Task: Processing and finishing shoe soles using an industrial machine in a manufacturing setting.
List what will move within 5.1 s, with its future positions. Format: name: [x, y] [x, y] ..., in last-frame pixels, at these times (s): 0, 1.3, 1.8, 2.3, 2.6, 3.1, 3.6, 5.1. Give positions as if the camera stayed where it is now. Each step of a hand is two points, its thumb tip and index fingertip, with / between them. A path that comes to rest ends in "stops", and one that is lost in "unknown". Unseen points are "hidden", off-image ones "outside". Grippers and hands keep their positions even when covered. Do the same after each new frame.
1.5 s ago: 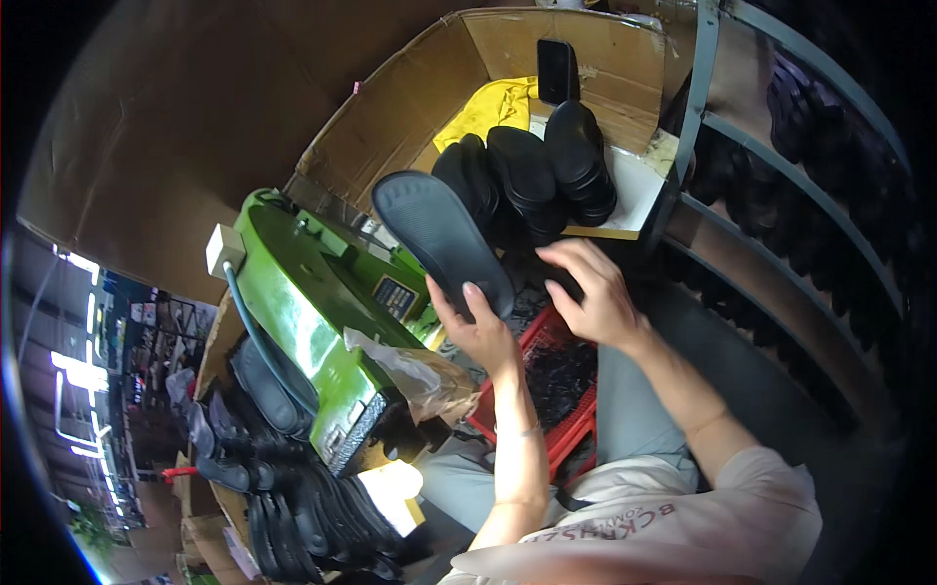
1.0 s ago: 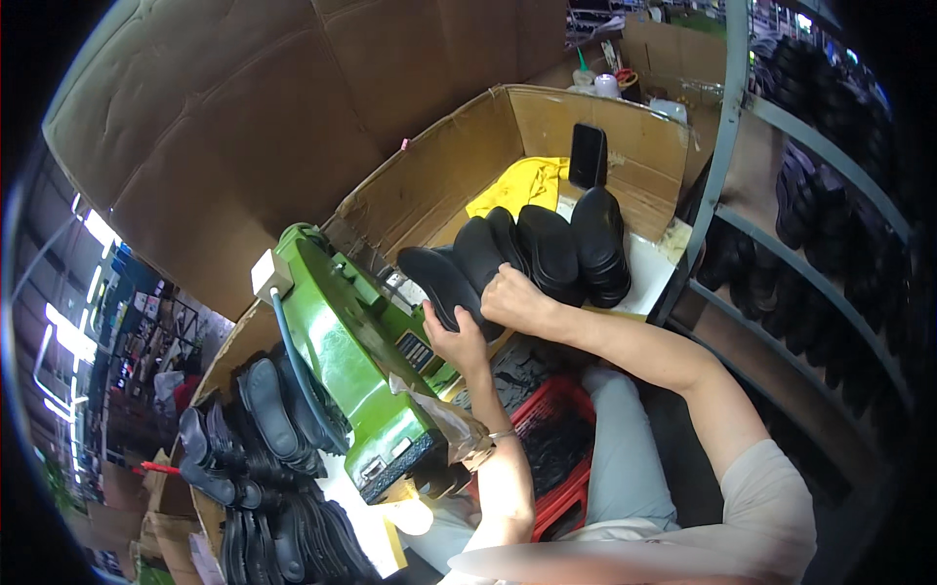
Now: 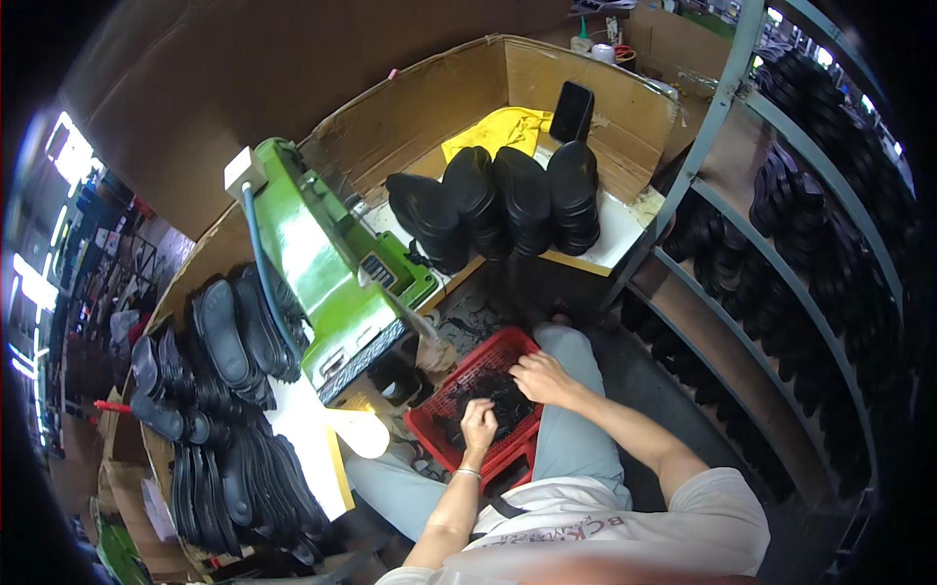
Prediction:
black shoe sole: [423, 208] [423, 208] [423, 208] [423, 208] [423, 208] [423, 208] [423, 208] [645, 352]
double stack of black soles: [548, 195] [548, 195] [546, 203] [623, 339] [658, 355] hidden hidden hidden
double stack of black soles: [452, 212] [452, 212] [452, 212] [452, 212] [452, 212] [452, 212] [452, 212] [654, 365]
left hand: [489, 409]/[493, 405] [520, 246]/[534, 251] [510, 176]/[529, 178] [609, 343]/[590, 309] [649, 333]/[632, 322] [648, 263]/[658, 271] [572, 305]/[569, 310] [625, 375]/[615, 353]
right hand: [519, 380]/[518, 374] [622, 200]/[614, 210] [591, 166]/[580, 182] [673, 354]/[657, 346] [691, 369]/[681, 369] [689, 335]/[686, 335] [658, 326]/[660, 325] [691, 399]/[686, 376]

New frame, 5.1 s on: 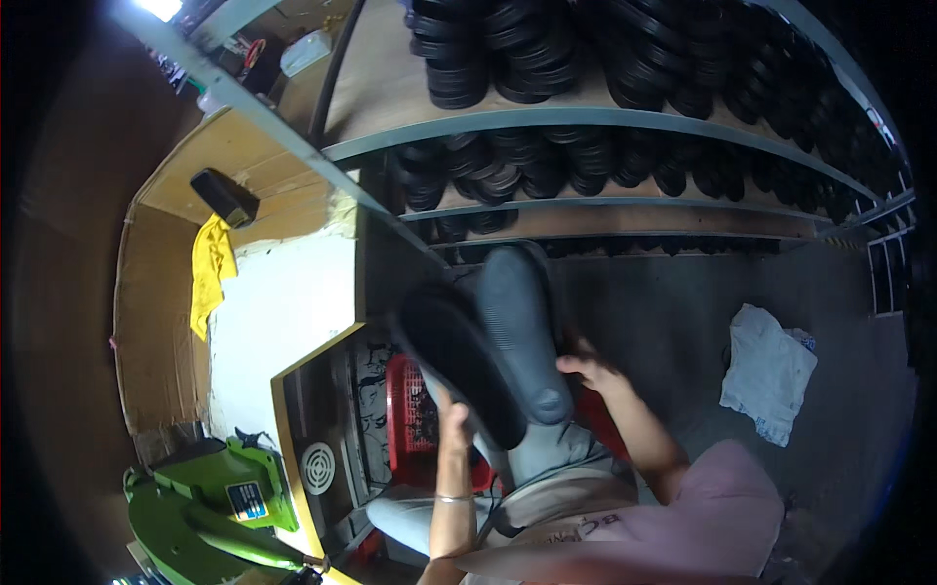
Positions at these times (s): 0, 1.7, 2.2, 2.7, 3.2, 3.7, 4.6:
black shoe sole: hidden hidden outside [386, 550] [402, 524] [367, 507] [377, 553]
left hand: [459, 403]/[450, 362] outside outside [373, 574]/[345, 578] [359, 537]/[360, 528] [363, 542]/[358, 539] [401, 560]/[391, 555]
right hand: [554, 362]/[543, 312] [511, 259]/[507, 257] [429, 410]/[424, 403] [440, 526]/[402, 493] [468, 526]/[450, 515] [345, 449]/[331, 433] [336, 535]/[330, 520]

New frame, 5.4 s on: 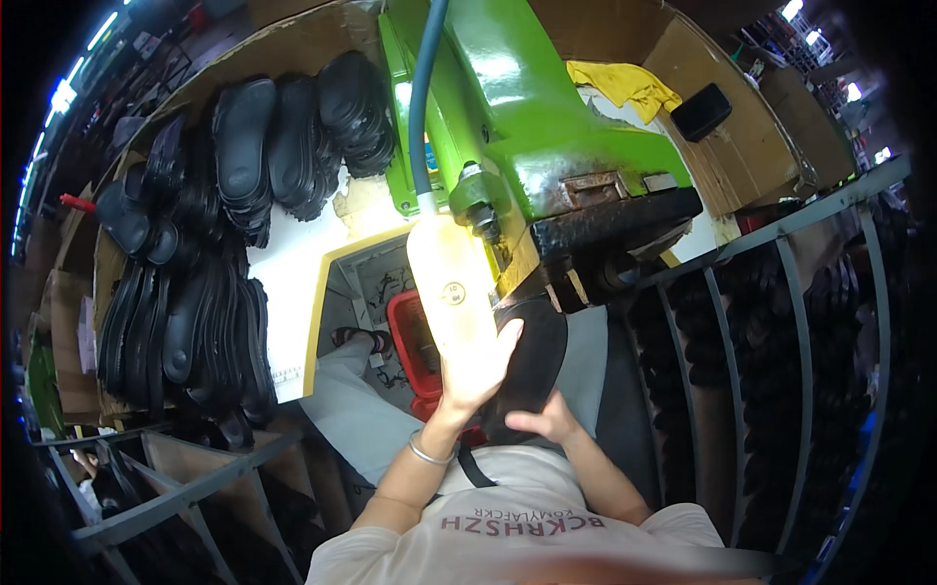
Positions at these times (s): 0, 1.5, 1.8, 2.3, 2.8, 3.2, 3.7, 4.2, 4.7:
black shoe sole: [527, 366] [513, 345] [515, 357] [561, 347] [535, 136] [543, 142] [576, 204] [596, 319] [517, 357]
black shoe sole: [297, 143] [297, 143] [297, 143] [297, 143] [272, 140] [246, 220] [298, 286] [298, 253] [296, 249]
left hand: [504, 320]/[498, 323] [509, 356]/[495, 341] [493, 352]/[486, 342] [421, 291]/[402, 267] [272, 184]/[256, 182] [206, 315]/[200, 301] [307, 333]/[293, 334] [326, 283]/[264, 277] [509, 367]/[503, 341]
right hand: [509, 418]/[513, 371] [520, 319]/[564, 295] [521, 318]/[560, 301] [627, 271]/[628, 263] [537, 172]/[564, 164] [559, 181]/[568, 174] [574, 182]/[566, 181] [652, 345]/[655, 333] [517, 358]/[534, 337]

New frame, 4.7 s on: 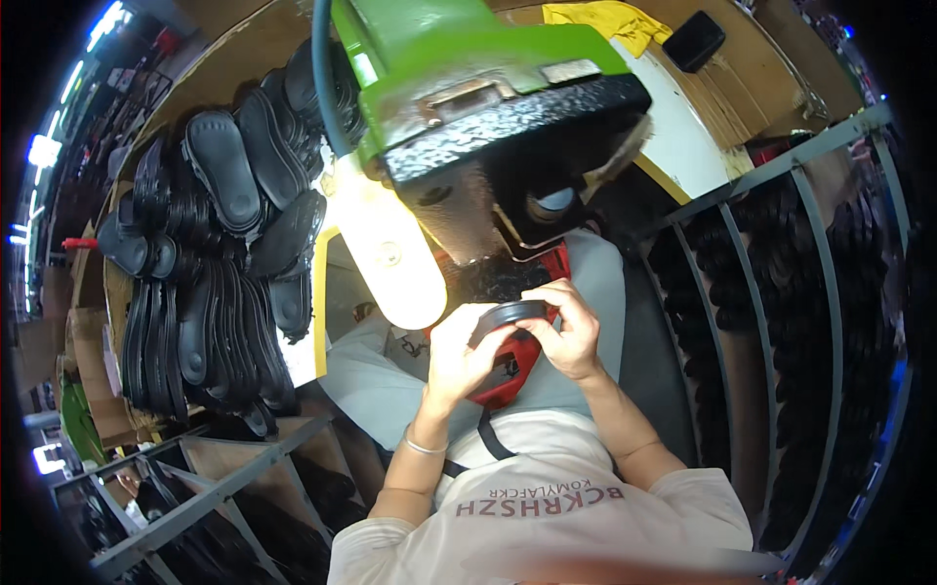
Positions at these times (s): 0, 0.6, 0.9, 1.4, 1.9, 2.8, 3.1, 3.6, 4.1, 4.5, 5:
black shoe sole: [509, 319] [464, 324] [462, 314] [591, 250] [575, 70] [548, 59] stops
black shoe sole: [288, 234] [288, 234] [288, 234] [288, 234] [280, 333] [433, 369] [431, 375] [511, 325] [554, 318] [524, 294] [486, 333]
left hand: [509, 330]/[499, 303] [479, 304]/[472, 296] [508, 285]/[494, 275] [258, 286]/[294, 261] [284, 356]/[283, 333] [426, 363]/[452, 316] [421, 377]/[470, 353] [511, 312]/[505, 302] [505, 304]/[495, 289] [457, 308]/[446, 284] [480, 327]/[472, 310]
right hand: [516, 320]/[530, 296] [497, 286]/[501, 270] [534, 272]/[537, 260] [644, 220]/[641, 215] [542, 102]/[576, 114] [538, 109]/[549, 94] [501, 231]/[502, 209] [518, 341]/[526, 317] [595, 353]/[590, 313] [594, 252]/[598, 217] [490, 281]/[500, 243]

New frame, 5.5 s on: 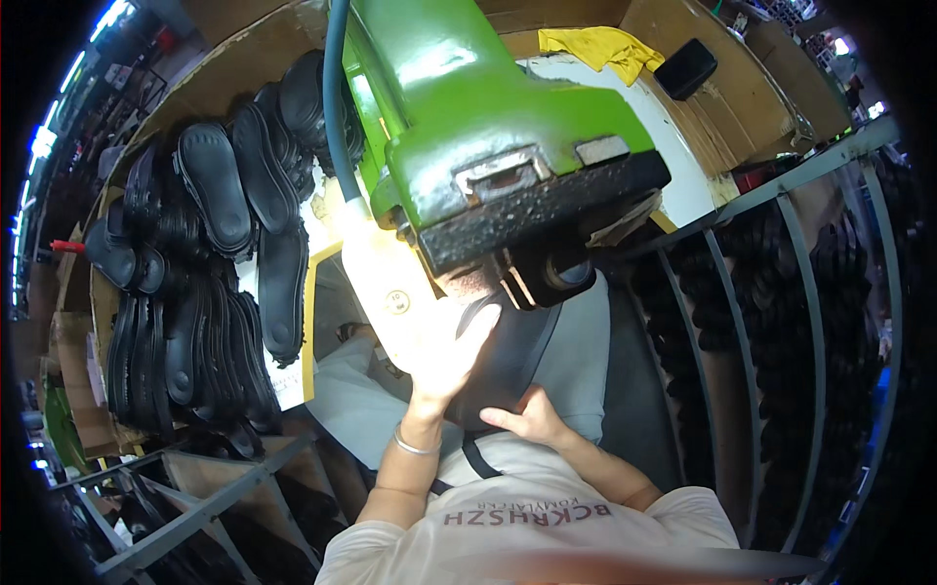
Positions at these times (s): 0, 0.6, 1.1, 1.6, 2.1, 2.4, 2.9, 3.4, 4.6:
black shoe sole: [505, 355] [497, 360] [541, 345] [496, 329] [476, 358] [562, 306] [579, 109] hidden hidden
black shoe sole: [283, 290] [283, 290] [283, 290] [283, 290] [283, 290] [283, 290] [281, 354] [471, 355] [553, 309]
left hand: [484, 312]/[475, 318] [460, 328]/[452, 326] [485, 348]/[471, 336] [425, 332]/[413, 315] [460, 401]/[440, 397] [427, 352]/[399, 330] [291, 361]/[273, 345] [435, 388]/[436, 358] [489, 321]/[475, 297]
right hand: [487, 414]/[484, 384] [505, 320]/[525, 294] [603, 358]/[603, 343] [578, 256]/[580, 235] [471, 322]/[499, 247] [583, 253]/[603, 229] [576, 145]/[607, 146] [540, 336]/[533, 309] [621, 242]/[630, 218]

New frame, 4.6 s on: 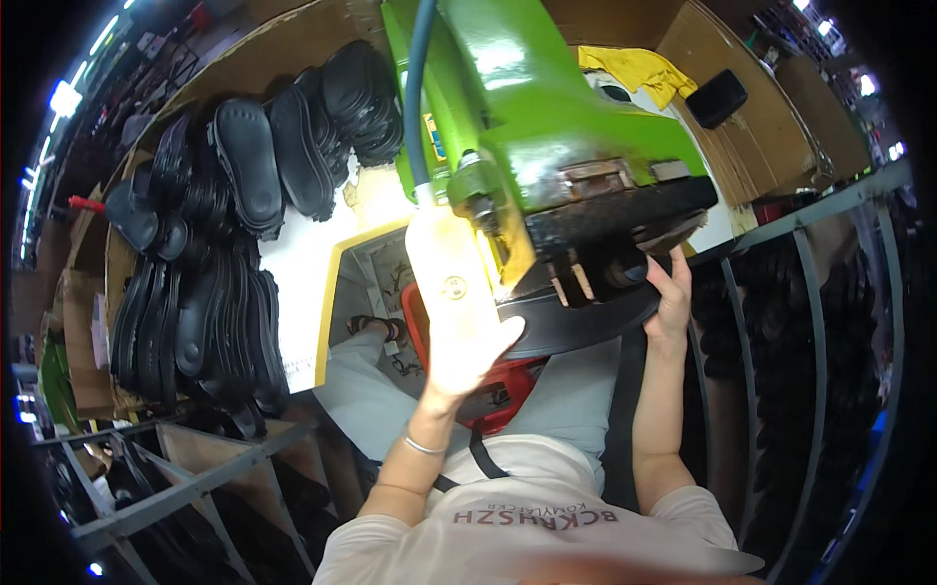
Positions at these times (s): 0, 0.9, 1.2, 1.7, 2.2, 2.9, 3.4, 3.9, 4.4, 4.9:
black shoe sole: [574, 319] [539, 356] [567, 345] [477, 351] [540, 357] [576, 121] hidden hidden hidden hidden
black shoe sole: [300, 151] [300, 151] [300, 151] [300, 151] [300, 151] [325, 293] [524, 363] [574, 331] [491, 343] [530, 361]
left hand: [514, 323]/[502, 298] [523, 313]/[519, 310] [515, 332]/[506, 322] [412, 359]/[402, 343] [514, 388]/[507, 367] [320, 337]/[310, 330] [525, 341]/[514, 334] [516, 327]/[504, 335] [418, 371]/[410, 351] [514, 321]/[507, 316]
right hand: [645, 260]/[655, 238] [532, 392]/[539, 351] [635, 371]/[633, 355] [535, 298]/[553, 255] [528, 330]/[550, 281] [550, 219]/[563, 204] [534, 409]/[531, 377] [633, 360]/[641, 319] [561, 312]/[570, 290] [526, 385]/[530, 344]

